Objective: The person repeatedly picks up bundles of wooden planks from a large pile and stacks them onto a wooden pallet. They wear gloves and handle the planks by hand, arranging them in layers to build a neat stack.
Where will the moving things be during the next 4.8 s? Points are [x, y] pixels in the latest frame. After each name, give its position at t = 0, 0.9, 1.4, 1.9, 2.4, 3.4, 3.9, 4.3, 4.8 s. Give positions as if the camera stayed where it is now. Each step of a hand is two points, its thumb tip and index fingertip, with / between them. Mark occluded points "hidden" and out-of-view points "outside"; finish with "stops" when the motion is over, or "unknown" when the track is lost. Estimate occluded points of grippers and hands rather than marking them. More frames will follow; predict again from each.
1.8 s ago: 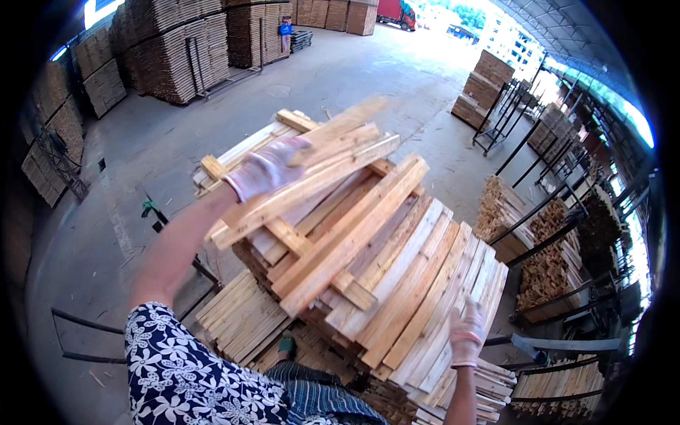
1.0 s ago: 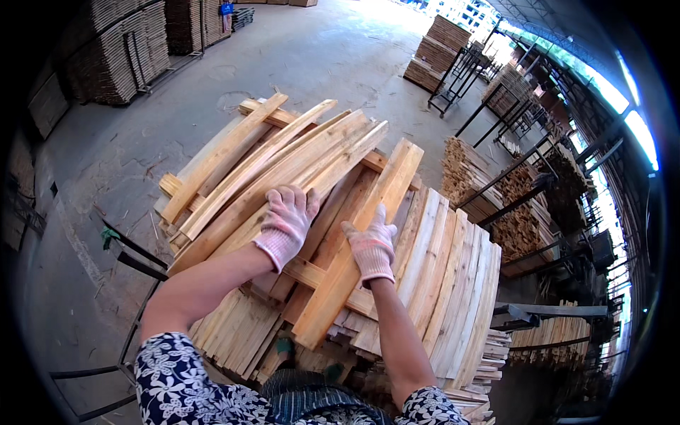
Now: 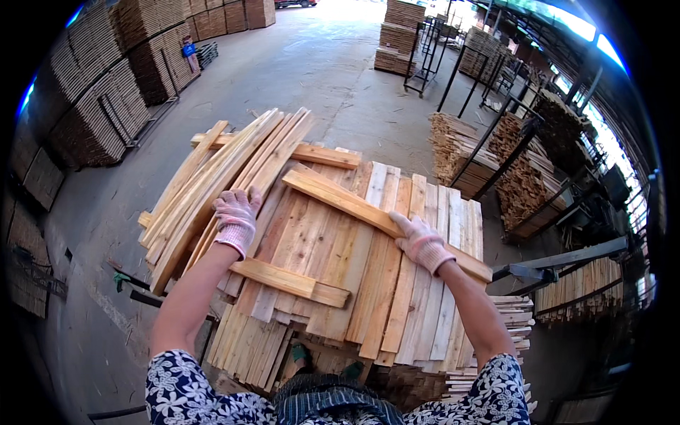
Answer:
orange-brown wooden spacer planks: [391, 223] [402, 192] [400, 186] stops
light wooden spacer planks: [250, 197] [266, 199] [211, 363] [354, 355] [369, 351] [341, 338] [341, 334] [313, 336] [355, 306]
left hand: [246, 206]/[251, 187] [285, 211]/[272, 197] [226, 364]/[231, 350] [360, 349]/[362, 347] [379, 350]/[387, 348] [348, 348]/[352, 345] [339, 339]/[346, 337] [352, 368]/[358, 352] [333, 323]/[349, 299]
right hand: [402, 242]/[395, 215] [407, 196]/[394, 175] [473, 256]/[483, 237] [464, 268]/[472, 254] [463, 270]/[459, 253] [470, 262]/[480, 246] [442, 294]/[445, 272] [407, 393]/[396, 359] [406, 338]/[401, 314]

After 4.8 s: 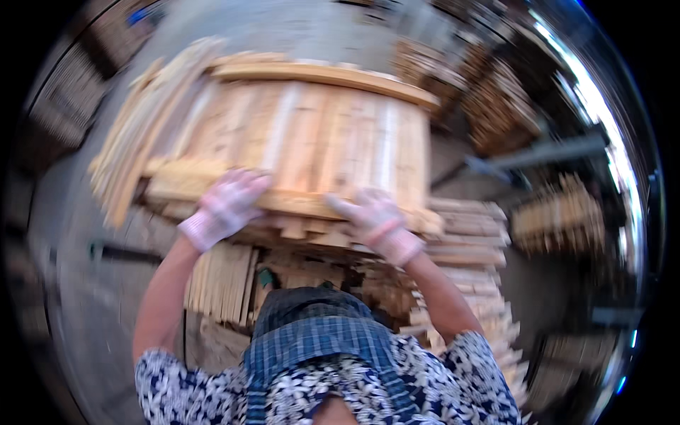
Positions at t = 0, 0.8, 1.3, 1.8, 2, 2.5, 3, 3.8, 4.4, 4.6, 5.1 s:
bundle of pale wooden planks: [151, 122] [151, 122] [159, 123] [141, 124] [140, 105] [327, 149] [519, 320] stops
light wooden spacer planks: [292, 202] [258, 196] [413, 234] stops
bundle of pinkish and tan planks: hidden hidden hidden hidden hidden hidden [471, 376] [471, 376] [465, 396] [449, 397] [459, 390]
pinkish knotted plank: hidden hidden hidden hidden hidden hidden hidden hidden [478, 387] [463, 392] [468, 386]
left hand: [260, 214]/[270, 181] [197, 172]/[196, 144] [153, 117]/[147, 112] [159, 119]/[161, 104] [174, 99]/[178, 84] [333, 138]/[327, 116] [428, 250]/[458, 238] [428, 394]/[440, 379] [458, 415]/[451, 387] [449, 411]/[457, 378] [462, 400]/[461, 373]
right hand: [346, 227]/[334, 197] [349, 227]/[343, 186] [179, 114]/[204, 112] [170, 114]/[173, 120] [178, 92]/[183, 98] [340, 128]/[360, 125] [451, 380]/[454, 378] outside [430, 410]/[440, 419] outside [400, 418]/[395, 411]

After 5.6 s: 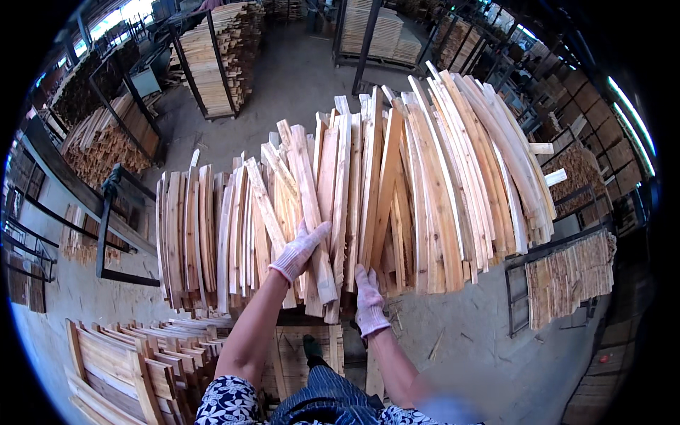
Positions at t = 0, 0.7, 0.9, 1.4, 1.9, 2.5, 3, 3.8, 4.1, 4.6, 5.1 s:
bundle of pale wooden planks: [104, 404] [104, 404] [104, 404] [104, 404] [104, 404] [104, 404] [104, 404] outside hidden hidden hidden
bundle of pinkish and tan planks: [338, 212] [325, 268] [305, 281] [199, 361] hidden outside outside stops
pinkish knotted plank: [310, 212] [295, 274] [278, 288] [164, 414] hidden outside outside hidden hidden hidden hidden
left hand: [324, 224]/[303, 222] [311, 300]/[290, 277] [300, 316]/[270, 286] outside/[168, 373] unknown
right hand: [361, 269]/[369, 269] [361, 290]/[348, 286] [356, 296]/[346, 287] [287, 411]/[286, 381] unknown

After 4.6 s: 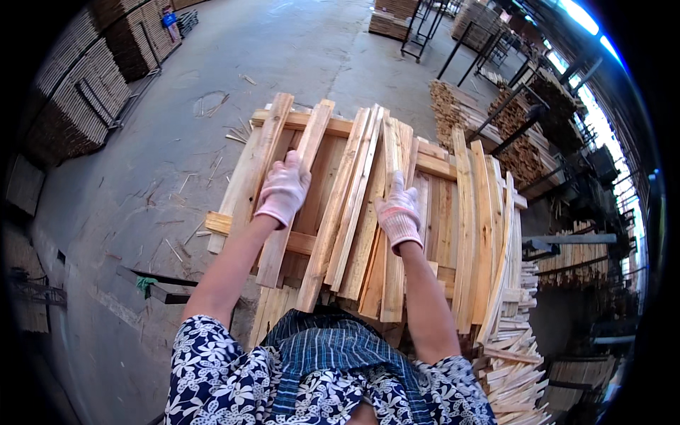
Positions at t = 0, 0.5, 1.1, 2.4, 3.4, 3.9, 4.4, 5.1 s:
bundle of pinkish and tan planks: [359, 212] [359, 212] [359, 212] [359, 212] [379, 197] [352, 181] [352, 181] [383, 201]
pinkish knotted plank: [260, 165] [260, 165] [254, 179] [240, 173] stops
pinkish-brown plank: [292, 191] [292, 186] [254, 176] stops
yellowish plank: [394, 212] [410, 205] [309, 192] [270, 178] stops
pale narrow plank: [334, 207] [334, 207] [334, 207] [323, 189] [309, 181] [283, 176] stops
cream knotted plank: hidden hidden hidden hidden [381, 198] [355, 189] [300, 185] [300, 177]
pale yellow plank: hidden hidden hidden hidden hidden [374, 189] [374, 189] [389, 203]
left hand: [307, 175]/[289, 156] [311, 166]/[309, 148] [262, 157]/[251, 147] [330, 187]/[319, 169] [306, 195]/[294, 164] [276, 171]/[269, 151] [237, 175]/[227, 169] [362, 213]/[354, 187]
right hand: [378, 201]/[399, 174] [406, 184]/[421, 161] [297, 161]/[324, 144] [386, 176]/[413, 166] [362, 191]/[386, 171] [356, 177]/[368, 155] [295, 170]/[317, 152] [382, 193]/[404, 173]

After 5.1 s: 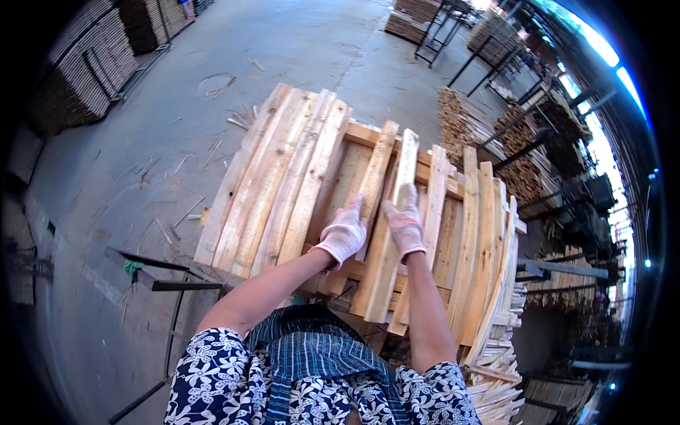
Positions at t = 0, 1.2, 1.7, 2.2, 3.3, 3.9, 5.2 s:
bundle of pinkish and tan planks: [388, 218] [300, 188] stops
orange knotted plank: [367, 202] [320, 195] stops
pale yellow plank: [395, 223] [426, 239] [333, 200] [352, 217] hidden hidden hidden
left hand: [362, 224]/[356, 196] [257, 132]/[239, 125] [268, 128]/[240, 119] [261, 131]/[239, 123] [505, 366]/[506, 358] [465, 353]/[467, 343] [471, 292]/[460, 289]
right hand: [385, 205]/[409, 186] [415, 224]/[439, 199] [325, 182]/[348, 161] [336, 213]/[341, 195] [472, 388]/[482, 395] [483, 357]/[487, 360] [490, 318]/[480, 327]

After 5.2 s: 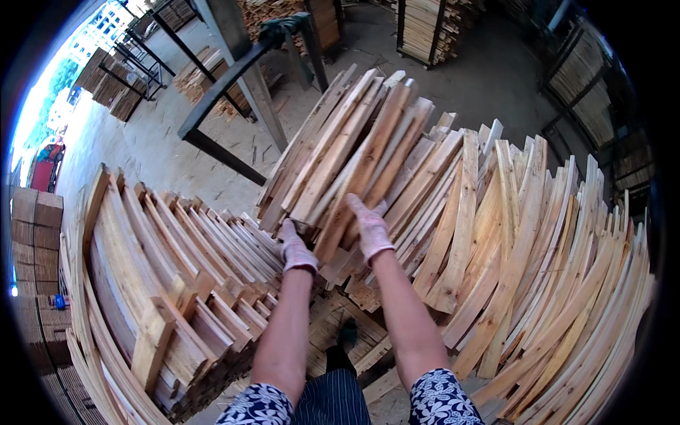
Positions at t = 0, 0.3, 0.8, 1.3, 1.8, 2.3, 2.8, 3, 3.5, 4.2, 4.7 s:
bundle of white and reddish planks: [367, 165] [378, 175] [382, 179] [397, 194] [395, 198] [407, 289] [443, 291] hidden [71, 402] [105, 362] [96, 385]
left hand: [286, 218]/[288, 223] [327, 236]/[335, 251] [334, 217]/[340, 216] [370, 236]/[356, 223] [373, 235]/[371, 230] [402, 327]/[372, 283] outside/[298, 332] unknown
right hand: [353, 196]/[386, 204] [376, 197]/[411, 203] [393, 217]/[414, 203] [419, 219]/[420, 211] [394, 259]/[401, 233] [397, 329]/[397, 313] [446, 408]/[433, 353] outside/[180, 383] [66, 382]/[82, 366] [133, 341]/[116, 323] [64, 366]/[46, 333]

